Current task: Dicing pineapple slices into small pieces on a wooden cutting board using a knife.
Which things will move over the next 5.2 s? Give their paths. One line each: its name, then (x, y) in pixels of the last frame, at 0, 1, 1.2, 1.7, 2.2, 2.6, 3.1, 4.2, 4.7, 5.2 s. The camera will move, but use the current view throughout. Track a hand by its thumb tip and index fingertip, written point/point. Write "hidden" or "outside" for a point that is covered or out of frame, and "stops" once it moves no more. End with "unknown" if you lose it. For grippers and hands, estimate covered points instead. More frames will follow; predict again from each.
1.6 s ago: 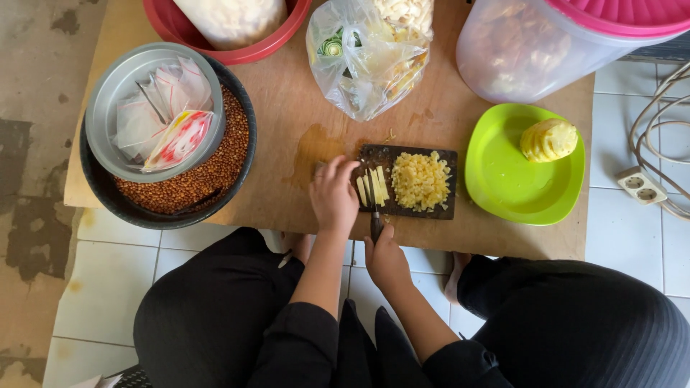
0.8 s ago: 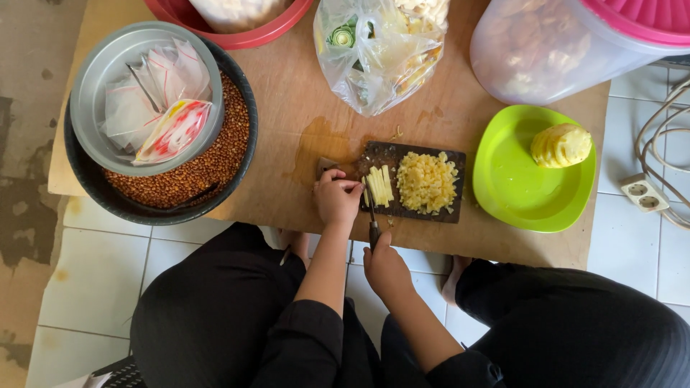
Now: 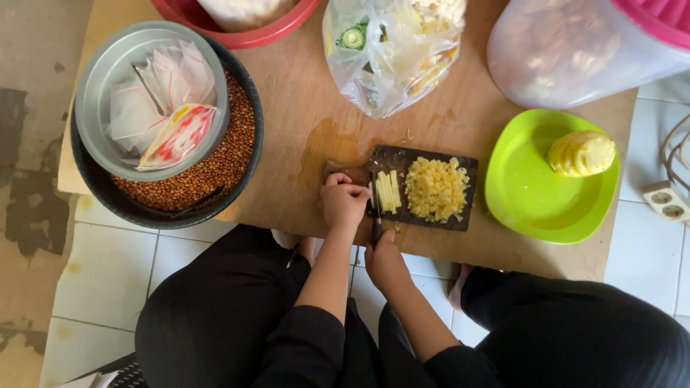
black-handled kitchen knife: (377, 211) (378, 216) (378, 214) (376, 219) (386, 215) (443, 209) (517, 187) (422, 158) (430, 153) (443, 145)
left hand: (367, 192)/(364, 192) (367, 192)/(365, 192) (371, 187)/(365, 192) (375, 192)/(366, 193) (368, 170)/(359, 176) (372, 197)/(379, 189) (363, 183)/(379, 187) (376, 194)/(370, 189) (390, 174)/(395, 177) (380, 173)/(395, 177)
right hand: (369, 248)/(389, 234) (369, 255)/(388, 247) (370, 251)/(390, 241) (369, 252)/(385, 248) (374, 247)/(394, 244) (424, 242)/(436, 250) (517, 242)/(545, 250) (440, 200)/(456, 199) (448, 200)/(464, 198) (459, 191)/(473, 189)

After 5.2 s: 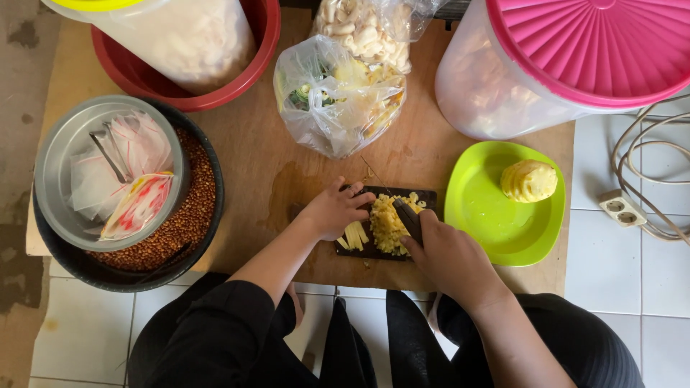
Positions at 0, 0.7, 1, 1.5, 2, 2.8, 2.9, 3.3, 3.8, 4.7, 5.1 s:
black-handled kitchen knife: (392, 196) (400, 194) (397, 194) (402, 216) (394, 272) (369, 264) stops
bunch of pineapple strips: (355, 233) (352, 199) (358, 197) stops
left hand: (343, 217)/(359, 218) (335, 201)/(336, 189) (343, 204)/(342, 185) (330, 239)/(332, 229) (341, 233)/(339, 227) (344, 229)/(338, 232) (343, 230)/(339, 231) (341, 239)/(343, 234) (340, 239)/(343, 237) (359, 228)/(347, 231) (357, 225)/(350, 230)
right hand: (410, 240)/(424, 235) (413, 237)/(430, 233) (411, 238)/(428, 234) (415, 256)/(437, 254) (404, 302)/(427, 304) (390, 285)/(406, 289) (387, 284)/(404, 287) (371, 287)/(389, 290) (374, 288)/(388, 293) stops

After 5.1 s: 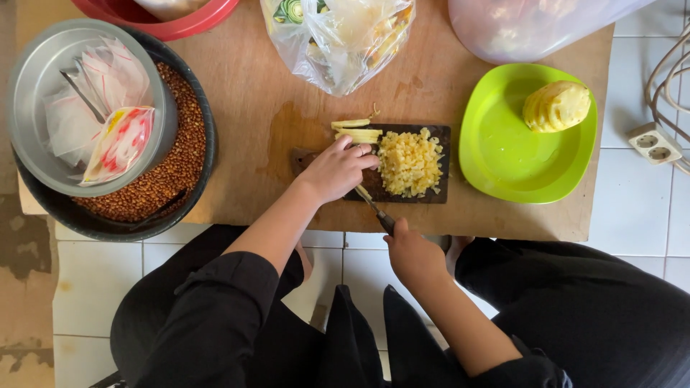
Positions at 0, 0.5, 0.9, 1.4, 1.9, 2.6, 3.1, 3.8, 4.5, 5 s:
black-handled kitchen knife: (374, 208) (373, 206) (378, 207) (394, 216) (389, 213) (371, 201) stops
right hand: (388, 237)/(403, 239) (387, 231)/(403, 238) (396, 229)/(411, 237) (410, 239)/(430, 249) (409, 235)/(427, 245) (383, 223)/(402, 229) (382, 221)/(398, 224) (380, 220)/(397, 225) (385, 223)/(399, 225) (385, 225)/(401, 229)

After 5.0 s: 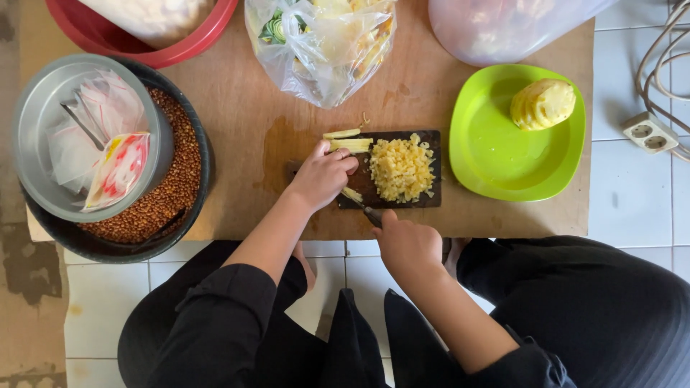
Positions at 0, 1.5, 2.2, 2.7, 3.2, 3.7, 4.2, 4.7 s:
black-handled kitchen knife: (363, 208) (408, 233) (380, 230) (375, 230) (374, 219) stops
left hand: (349, 171)/(342, 179) (348, 175)/(342, 183) (352, 197)/(347, 196) stops
right hand: (379, 231)/(396, 234) (426, 253)/(442, 256) (381, 260)/(395, 262) (375, 262)/(389, 261) (373, 250)/(385, 254) (378, 257)/(389, 260) (373, 250)/(386, 254) (373, 254)/(386, 259)

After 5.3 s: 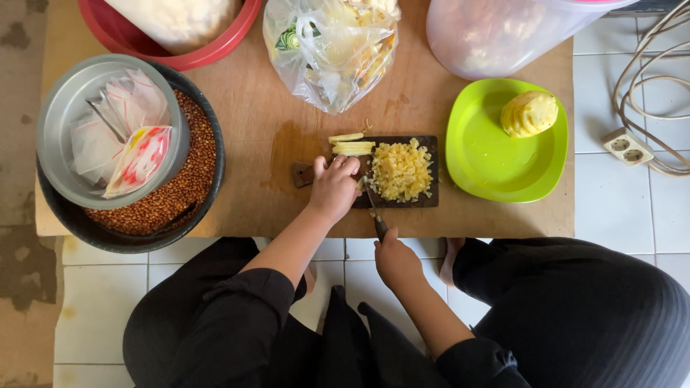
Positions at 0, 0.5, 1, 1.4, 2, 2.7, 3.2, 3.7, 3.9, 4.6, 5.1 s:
right hand: (378, 243)/(393, 241) (376, 250)/(389, 256) (370, 249)/(381, 254) (371, 239)/(383, 245) (367, 253)/(380, 255) (367, 251)/(379, 256) (368, 253)/(380, 254) (367, 247)/(380, 254) (367, 253)/(380, 260) (365, 238)/(379, 247) (366, 249)/(380, 255)

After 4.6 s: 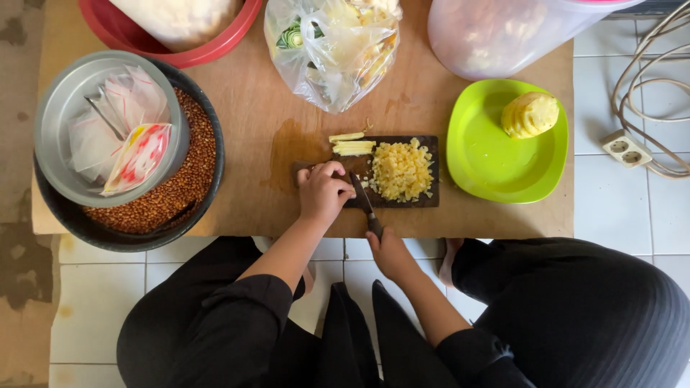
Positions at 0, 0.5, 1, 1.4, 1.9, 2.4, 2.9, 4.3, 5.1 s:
black-handled kitchen knife: (369, 210) (364, 215) (360, 216) (360, 213) (369, 215) (370, 208) (373, 208) (377, 214) (360, 221)

